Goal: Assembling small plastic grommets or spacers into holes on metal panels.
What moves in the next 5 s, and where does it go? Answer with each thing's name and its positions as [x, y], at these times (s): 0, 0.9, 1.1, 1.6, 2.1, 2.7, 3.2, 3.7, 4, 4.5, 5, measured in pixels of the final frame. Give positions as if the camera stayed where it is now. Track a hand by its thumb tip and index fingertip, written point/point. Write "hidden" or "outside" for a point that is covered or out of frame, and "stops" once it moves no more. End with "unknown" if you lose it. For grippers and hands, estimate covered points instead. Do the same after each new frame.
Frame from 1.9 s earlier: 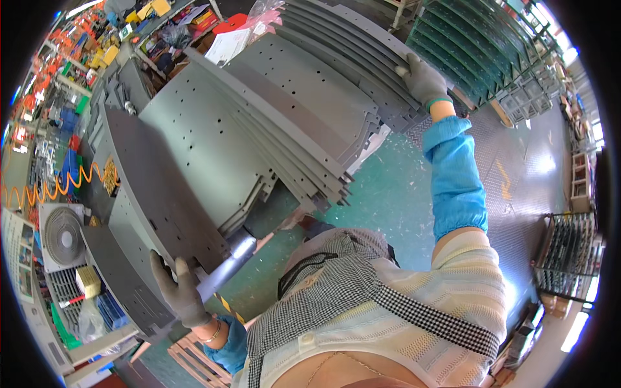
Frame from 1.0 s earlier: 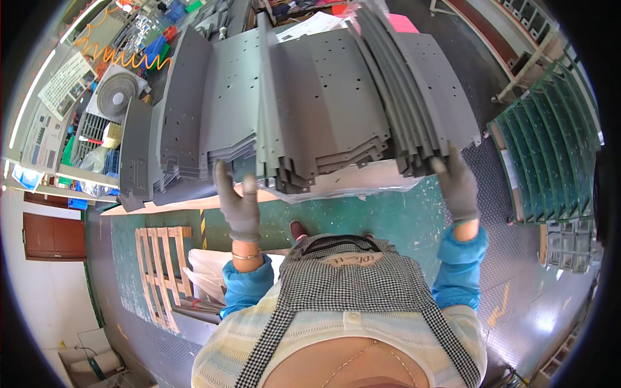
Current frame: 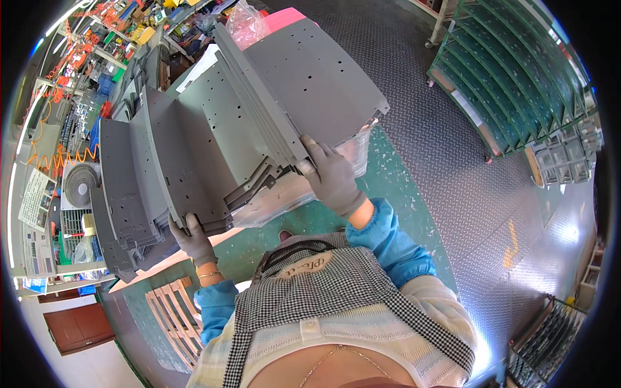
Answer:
right hand: [299, 165]/[307, 137] [321, 188]/[322, 159] [326, 191]/[327, 166] [299, 168]/[312, 127] [303, 149]/[296, 117] [314, 146]/[303, 115] [317, 150]/[301, 110] [334, 158]/[326, 118] [334, 158]/[332, 127] [313, 156]/[323, 121] [301, 164]/[298, 131]

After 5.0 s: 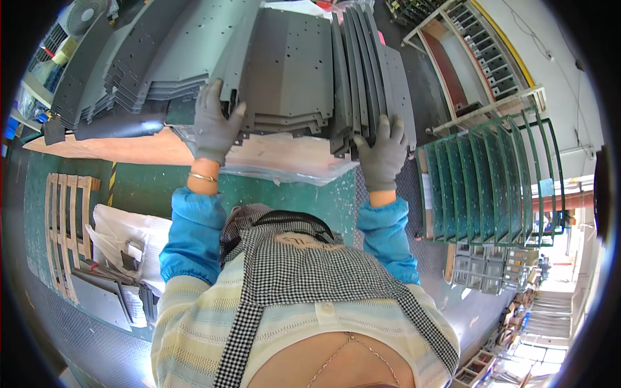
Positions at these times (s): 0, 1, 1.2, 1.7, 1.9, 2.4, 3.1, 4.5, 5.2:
left hand: [242, 105]/[218, 81] [261, 112]/[238, 82] [260, 113]/[237, 81] [241, 139]/[211, 118] [263, 196]/[239, 181] [239, 284]/[236, 283] [258, 356]/[256, 353] [275, 302]/[273, 300] [415, 186]/[412, 183]
right hand: [360, 138]/[385, 117] [371, 133]/[397, 114] [375, 131]/[399, 112] [366, 122]/[384, 105] [357, 131]/[371, 108] [303, 210]/[299, 185] [240, 358]/[226, 351] [374, 271]/[375, 270] [413, 242]/[412, 240]

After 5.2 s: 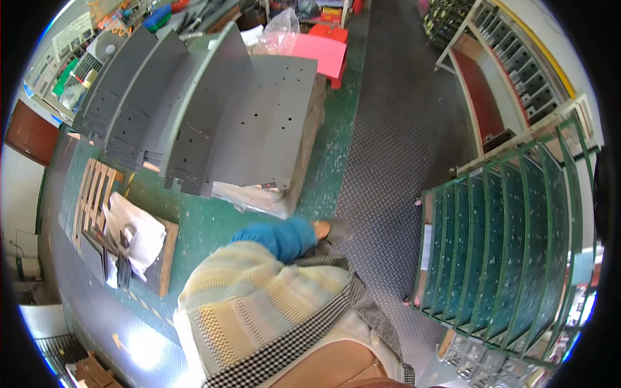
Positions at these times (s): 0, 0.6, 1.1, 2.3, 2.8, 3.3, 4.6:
left hand: [348, 246]/[350, 243] [382, 118]/[373, 108] [317, 78]/[295, 79] [310, 27]/[306, 26] [292, 47]/[291, 62] [317, 58]/[325, 73] [327, 68]/[337, 83]
right hand: [349, 316]/[351, 313] [441, 215]/[441, 214] [442, 135]/[441, 138] [366, 44]/[365, 47] [338, 36]/[338, 38] [308, 40]/[307, 43] [260, 55]/[259, 59]

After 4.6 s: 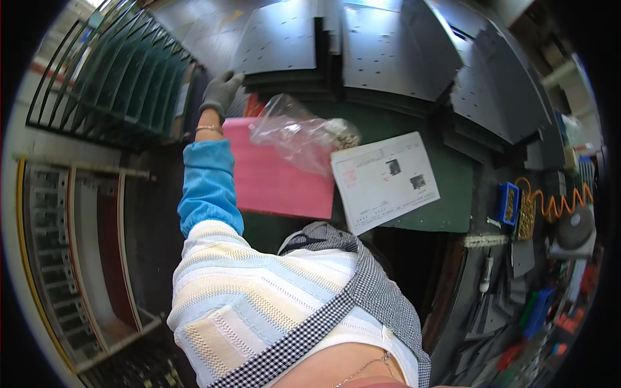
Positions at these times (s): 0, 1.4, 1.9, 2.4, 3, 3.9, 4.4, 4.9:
clear plastic bag of white grommets: [303, 136] [347, 80] [314, 92] stops
printed instruction sheets: [385, 181] [385, 181] [385, 181] [385, 184] [414, 210] [399, 196] stops
left hand: [245, 79]/[238, 78] [320, 44]/[340, 35] [287, 85]/[297, 75] [293, 161]/[291, 146] [396, 166]/[390, 137] [349, 187]/[345, 167] stops
right hand: [396, 273]/[397, 269] [363, 290]/[363, 288] [378, 259]/[372, 252] [355, 225]/[355, 222] [432, 258]/[430, 250] [414, 234]/[431, 236] [403, 243]/[425, 244] [403, 243]/[424, 245]

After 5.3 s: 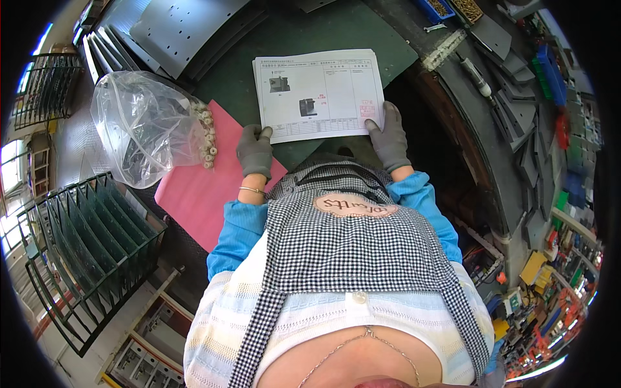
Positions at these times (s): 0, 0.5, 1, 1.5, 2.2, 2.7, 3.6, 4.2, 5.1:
clear plastic bag of white grommets: [150, 128] [150, 128] [150, 128] [150, 128] [150, 128] [150, 128] [150, 128] [130, 107] [569, 125]
printed instruction sheets: [319, 95] [317, 97] [316, 98] [314, 98] [311, 88] [302, 83] stops
left hand: [268, 129]/[261, 129] [260, 130]/[254, 133] [255, 136]/[249, 137] [252, 135]/[248, 138] [250, 133]/[246, 134] [244, 118]/[234, 117] [363, 83]/[342, 63] [64, 149]/[75, 117] unknown
right hand: [369, 121]/[387, 102] [372, 123]/[388, 104] [371, 124]/[386, 105] [371, 124]/[386, 107] [362, 110]/[370, 89] [366, 105]/[384, 85] [433, 168]/[435, 161] [404, 145]/[403, 139] [493, 187]/[491, 171]

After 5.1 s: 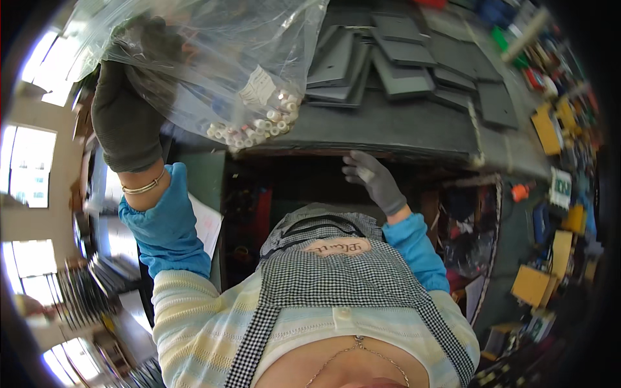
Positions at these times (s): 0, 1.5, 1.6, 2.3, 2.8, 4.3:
clear plastic bag of white grommets: [228, 68] [441, 74] [435, 75] [431, 78] [464, 106] [428, 105]
left hand: [97, 70]/[128, 29] [426, 99]/[425, 80] [423, 95]/[422, 76] [386, 66]/[399, 68] [442, 70]/[457, 82] [395, 101]/[393, 96]
right hand: [360, 168]/[352, 152] [464, 90]/[464, 67] [454, 93]/[450, 71] [445, 107]/[442, 99] [458, 111]/[493, 91] [460, 101]/[451, 91]

